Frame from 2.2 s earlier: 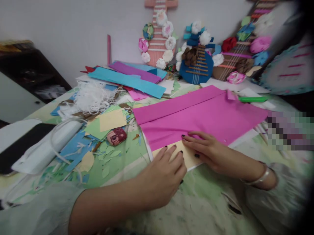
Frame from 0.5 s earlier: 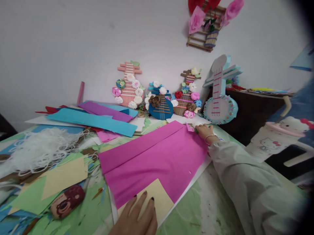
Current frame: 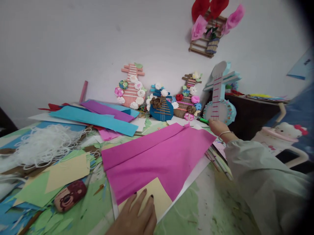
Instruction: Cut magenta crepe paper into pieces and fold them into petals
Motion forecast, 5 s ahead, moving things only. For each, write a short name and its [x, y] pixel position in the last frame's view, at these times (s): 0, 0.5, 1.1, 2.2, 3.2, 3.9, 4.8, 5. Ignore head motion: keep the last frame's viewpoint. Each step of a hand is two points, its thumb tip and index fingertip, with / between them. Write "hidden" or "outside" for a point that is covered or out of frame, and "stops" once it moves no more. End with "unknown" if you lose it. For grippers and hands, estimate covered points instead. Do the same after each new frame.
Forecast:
green utility knife: [208, 122] [202, 138] [176, 141] [162, 154] [139, 171] [134, 178] stops
left hand: [150, 216]/[153, 208] [154, 225]/[155, 209] outside/[155, 209] [151, 234]/[156, 212] outside/[159, 209] outside/[157, 213] stops
right hand: [206, 126]/[206, 123] [200, 143]/[196, 138] [186, 155]/[177, 152] [161, 150]/[158, 151] [136, 181]/[132, 175] [130, 197]/[127, 190] [130, 200]/[126, 191] [132, 199]/[126, 191]

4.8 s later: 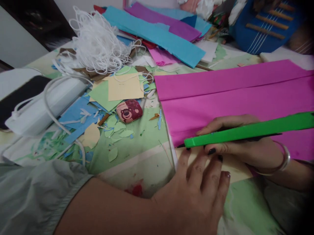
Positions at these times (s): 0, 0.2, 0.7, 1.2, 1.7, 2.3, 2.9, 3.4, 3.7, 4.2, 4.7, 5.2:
green utility knife: [250, 131] [250, 131] [252, 132] [255, 132] [256, 130] [258, 129] [257, 128] [257, 129] [256, 130] [256, 132] [257, 133] [260, 132]
right hand: [204, 149]/[200, 136] [205, 149]/[202, 136] [208, 149]/[203, 137] [211, 148]/[207, 137] [211, 147]/[207, 135] [212, 147]/[209, 135] [213, 145]/[209, 134] [214, 146]/[211, 132] [215, 147]/[211, 134] [214, 148]/[209, 135] [214, 148]/[209, 136] [217, 148]/[212, 136]

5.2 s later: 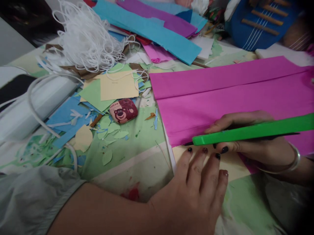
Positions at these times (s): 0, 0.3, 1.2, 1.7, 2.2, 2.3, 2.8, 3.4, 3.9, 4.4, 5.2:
green utility knife: [259, 131] [262, 130] [271, 130] [277, 127] [277, 129] [277, 128] [280, 127] [283, 127] [284, 127] [286, 125] [290, 124]
left hand: [219, 202]/[227, 173] [218, 202]/[227, 174] [219, 202]/[227, 173] [218, 202]/[228, 174] [221, 202]/[228, 174] [222, 202]/[228, 174] [225, 204]/[229, 176] [231, 225]/[230, 176] [231, 224]/[230, 176] [225, 215]/[230, 176] [221, 206]/[230, 176]
right hand: [215, 147]/[210, 135] [219, 146]/[213, 134] [225, 145]/[219, 131] [229, 144]/[222, 130] [226, 145]/[221, 131] [225, 146]/[221, 131] [226, 144]/[221, 132] [229, 143]/[225, 133] [230, 143]/[225, 132] [233, 142]/[229, 131] [236, 140]/[232, 129]

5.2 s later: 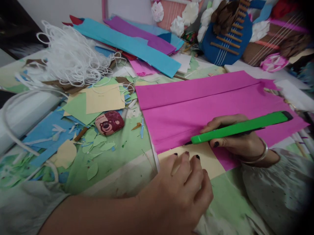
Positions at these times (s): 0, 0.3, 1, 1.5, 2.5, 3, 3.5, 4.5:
green utility knife: [240, 128] [242, 127] [245, 126] [247, 126] [252, 122] [276, 121] [264, 130] [259, 134]
left hand: [202, 205]/[208, 175] [202, 205]/[208, 176] [212, 222]/[207, 175] outside/[207, 176] outside/[208, 175] [225, 230]/[208, 158] [209, 181]/[211, 160] [209, 177]/[208, 157]
right hand: [208, 144]/[205, 134] [210, 143]/[206, 134] [214, 142]/[210, 132] [216, 141]/[212, 132] [223, 136]/[218, 129] [247, 130]/[231, 116] [231, 139]/[219, 133] [230, 142]/[221, 133]

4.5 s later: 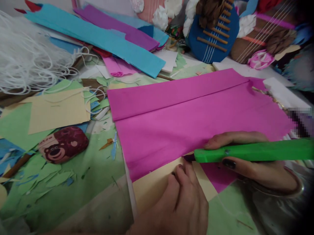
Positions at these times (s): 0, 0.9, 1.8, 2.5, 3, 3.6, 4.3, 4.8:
green utility knife: [255, 152] [261, 148] [269, 144] [272, 144] [275, 143] [272, 142] outside [303, 218]
left hand: [198, 204]/[196, 177] [197, 203]/[196, 177] [196, 203]/[196, 177] [198, 202]/[197, 177] [196, 201]/[196, 179] [202, 197]/[198, 179] [197, 196]/[204, 172] [199, 199]/[203, 173]
right hand: [220, 160]/[209, 149] [223, 155]/[212, 145] [226, 151]/[216, 144] [229, 149]/[218, 142] [232, 148]/[219, 141] [234, 148]/[220, 140] [254, 161]/[246, 139] [242, 182]/[241, 161]

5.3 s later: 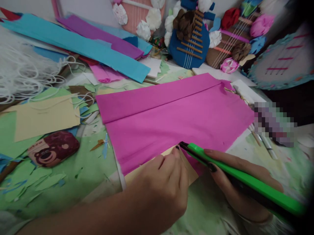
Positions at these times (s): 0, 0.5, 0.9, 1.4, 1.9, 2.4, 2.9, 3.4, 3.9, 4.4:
green utility knife: [240, 178] [239, 184] [237, 189] [238, 191] [239, 193] [242, 196] [244, 202] [249, 208] [250, 210] [253, 216]

